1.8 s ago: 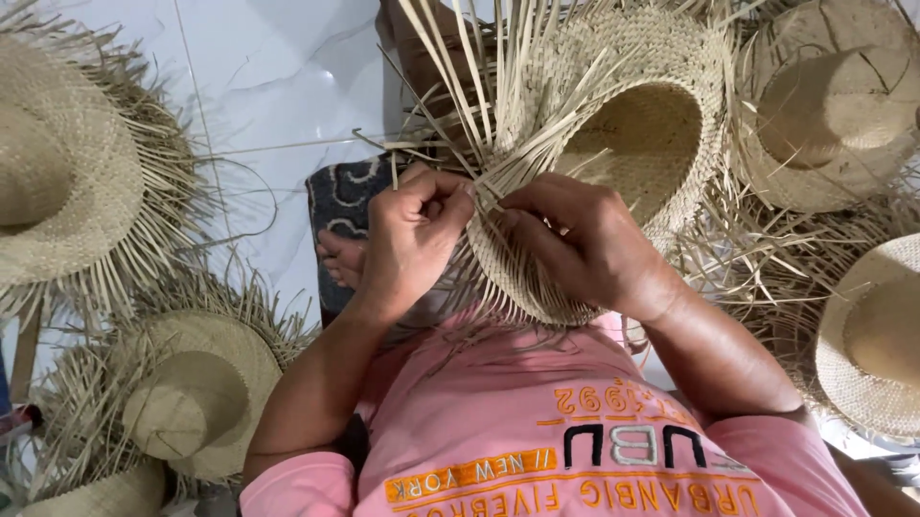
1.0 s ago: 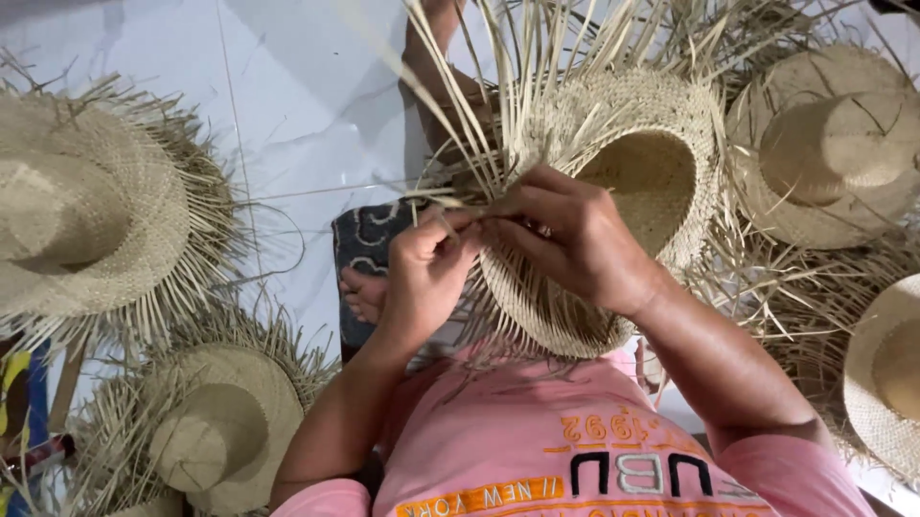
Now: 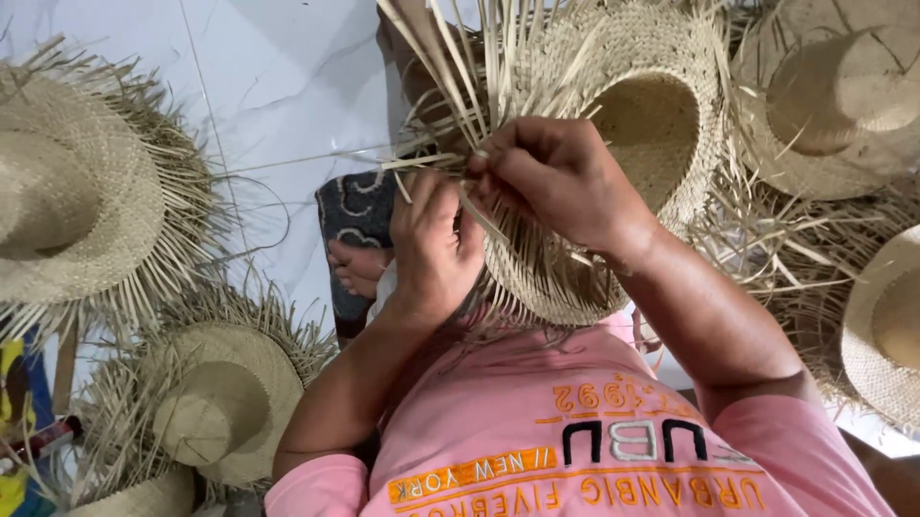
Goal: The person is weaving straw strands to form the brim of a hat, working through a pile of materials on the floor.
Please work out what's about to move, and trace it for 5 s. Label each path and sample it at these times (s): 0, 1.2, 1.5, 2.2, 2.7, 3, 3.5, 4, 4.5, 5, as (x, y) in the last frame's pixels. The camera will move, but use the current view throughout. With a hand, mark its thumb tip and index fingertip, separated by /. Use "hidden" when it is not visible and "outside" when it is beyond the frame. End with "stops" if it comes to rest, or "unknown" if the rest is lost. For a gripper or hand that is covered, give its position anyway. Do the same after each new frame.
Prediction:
partly woven straw hat: (604, 151) (609, 161) (608, 157) (607, 158) (621, 163) (607, 164) (596, 160) (597, 165) (597, 158) (597, 154)
left hand: (481, 189)/(474, 202) (495, 170)/(493, 205) (500, 176)/(495, 200) (497, 190)/(494, 175) (483, 197)/(480, 205) (478, 205)/(483, 204) (465, 201)/(479, 204) (480, 205)/(478, 211) (475, 208)/(477, 193) (476, 202)/(486, 193)
right hand: (497, 158)/(479, 175) (614, 249)/(596, 270) (507, 221)/(536, 227) (505, 191)/(491, 168) (420, 289)/(411, 274) (457, 265)/(429, 240) (486, 213)/(499, 208) (537, 151)/(537, 157) (475, 203)/(471, 185) (492, 225)/(480, 208)

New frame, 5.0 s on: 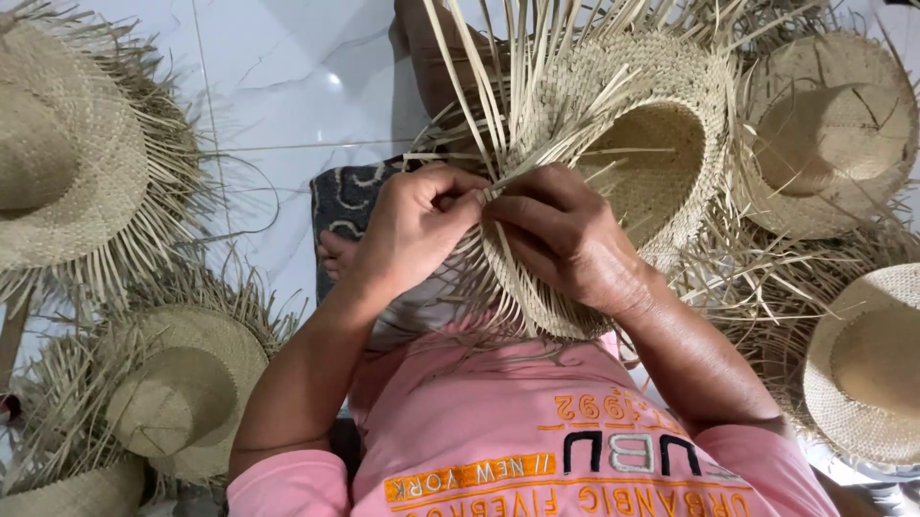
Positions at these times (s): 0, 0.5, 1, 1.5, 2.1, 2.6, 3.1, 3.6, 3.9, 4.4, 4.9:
partly woven straw hat: (607, 172) (612, 177) (630, 176) (616, 180) (604, 179) (612, 185) (611, 181) (597, 177) (586, 181) (585, 180) (590, 176)
left hand: (481, 207)/(492, 199) (488, 195)/(497, 191) (497, 199)/(478, 214) (484, 186)/(488, 193) (493, 184)/(490, 206) (507, 200)/(491, 197) (496, 187)/(501, 189) (491, 177)/(483, 192) (464, 229)/(461, 235) (480, 216)/(467, 237) (488, 211)/(482, 208)
right hand: (499, 230)/(489, 212) (522, 218)/(517, 228) (494, 159)/(470, 164) (505, 216)/(496, 205) (518, 203)/(527, 220) (529, 166)/(516, 147) (512, 197)/(512, 189) (627, 233)/(615, 239) (526, 234)/(538, 203) (556, 226)/(555, 227) (497, 211)/(489, 189)

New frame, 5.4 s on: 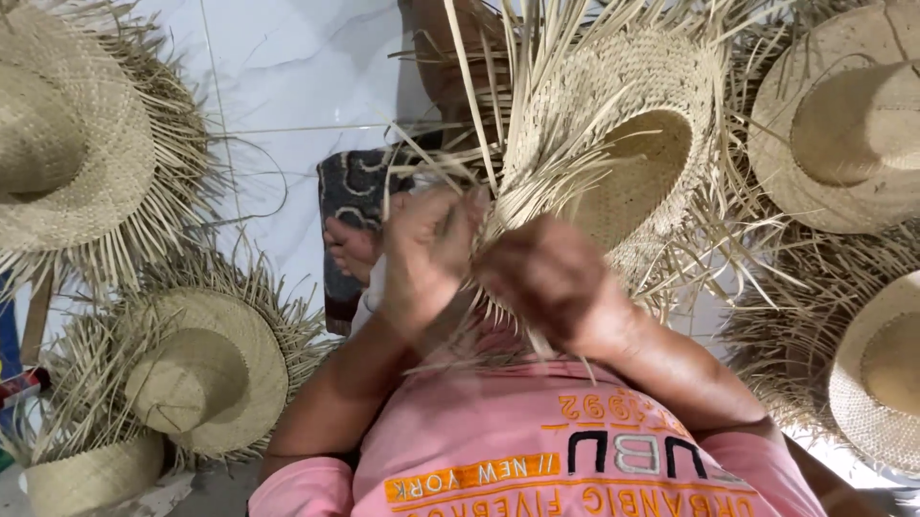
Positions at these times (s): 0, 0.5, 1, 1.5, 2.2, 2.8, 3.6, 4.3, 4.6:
left hand: (486, 201)/(478, 228) (468, 221)/(474, 220) (467, 224)/(475, 230) (476, 222)/(465, 233) (473, 233)/(478, 220) (484, 219)/(491, 208) (485, 211)/(491, 198) (486, 213)/(493, 215) (488, 210)/(491, 214)
right hand: (505, 257)/(490, 238) (481, 279)/(476, 263) (491, 238)/(496, 230) (512, 203)/(516, 202) (484, 230)/(478, 207) (511, 248)/(509, 240) (510, 213)/(503, 202) (515, 249)/(514, 241) (512, 267)/(513, 262)

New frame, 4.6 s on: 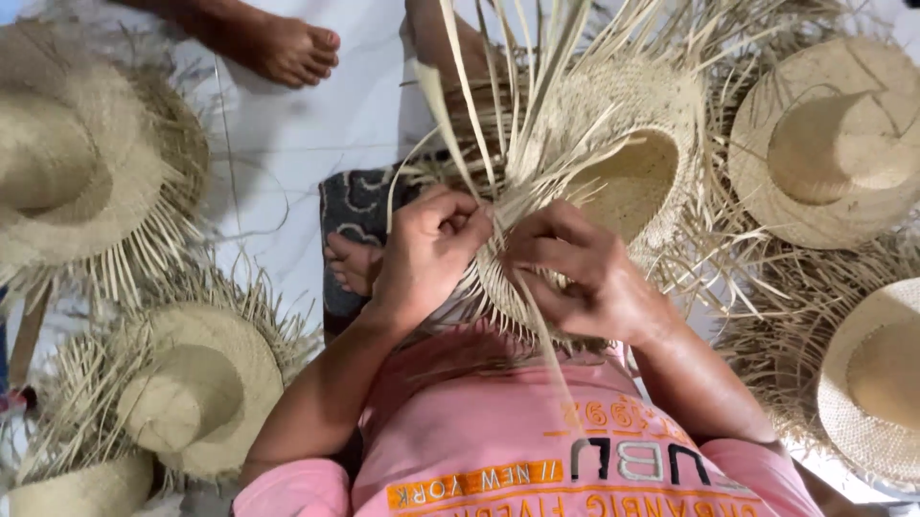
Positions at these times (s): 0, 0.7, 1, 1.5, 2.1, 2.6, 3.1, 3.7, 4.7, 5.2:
left hand: (487, 221)/(490, 225) (495, 220)/(491, 222) (492, 214)/(488, 211) (495, 204)/(494, 209) (506, 201)/(498, 222) (500, 227)/(445, 157) (451, 232)/(447, 229) (507, 218)/(492, 191) (373, 328)/(371, 299) (442, 244)/(436, 244)
right hand: (511, 274)/(511, 269) (519, 213)/(509, 215) (551, 212)/(538, 198) (509, 214)/(512, 201) (571, 282)/(584, 302) (474, 284)/(484, 271) (466, 272)/(479, 270) (472, 267)/(483, 265) (468, 256)/(479, 252) (474, 243)/(483, 241)

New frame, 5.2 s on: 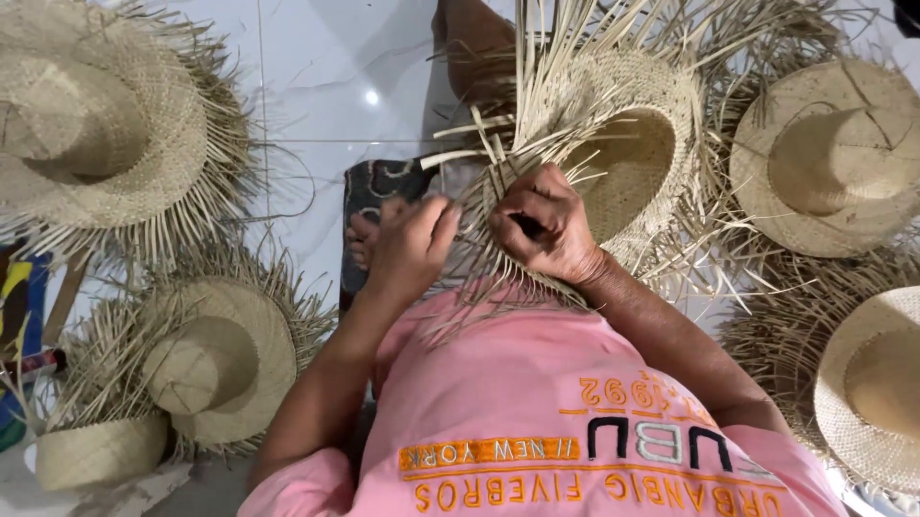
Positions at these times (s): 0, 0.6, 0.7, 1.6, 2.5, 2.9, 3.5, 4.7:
left hand: (458, 216)/(452, 217) (477, 189)/(475, 157) (497, 181)/(492, 159) (469, 212)/(459, 190) (509, 156)/(514, 158) (512, 149)/(495, 157) (492, 159)/(502, 158) (492, 166)/(495, 160)
right hand: (489, 216)/(497, 216) (489, 210)/(496, 210) (489, 211)/(496, 211) (488, 213)/(490, 210) (517, 177)/(518, 150) (506, 195)/(498, 181) (533, 159)/(524, 153) (594, 99)/(598, 101)

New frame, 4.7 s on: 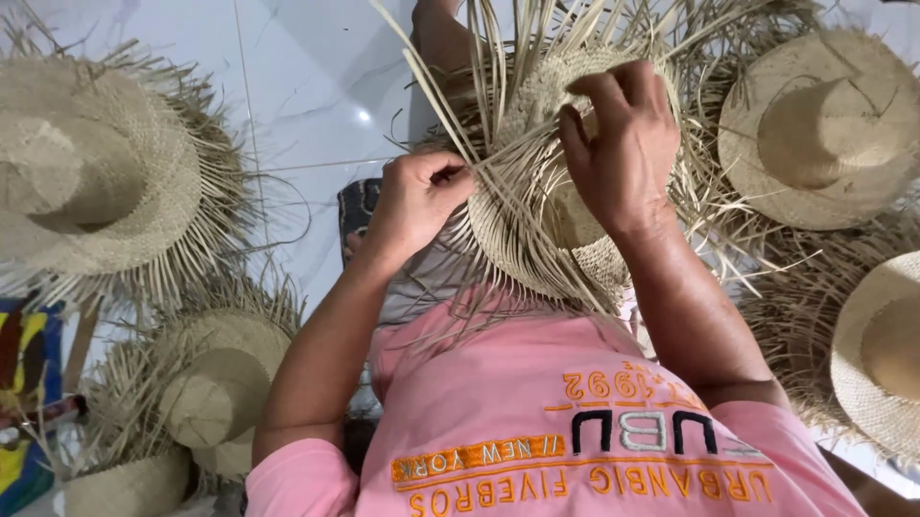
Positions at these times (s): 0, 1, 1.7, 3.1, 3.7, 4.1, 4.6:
left hand: (473, 182)/(476, 176) (467, 173)/(472, 172) (472, 170)/(479, 165) (475, 170)/(471, 167) (481, 165)/(483, 163) (468, 172)/(472, 185) (486, 179)/(485, 196)
right hand: (567, 107)/(571, 108) (493, 194)/(490, 193) (487, 171)/(484, 156) (521, 140)/(529, 110) (489, 164)/(491, 154) (499, 206)/(495, 194) (584, 228)/(577, 247)

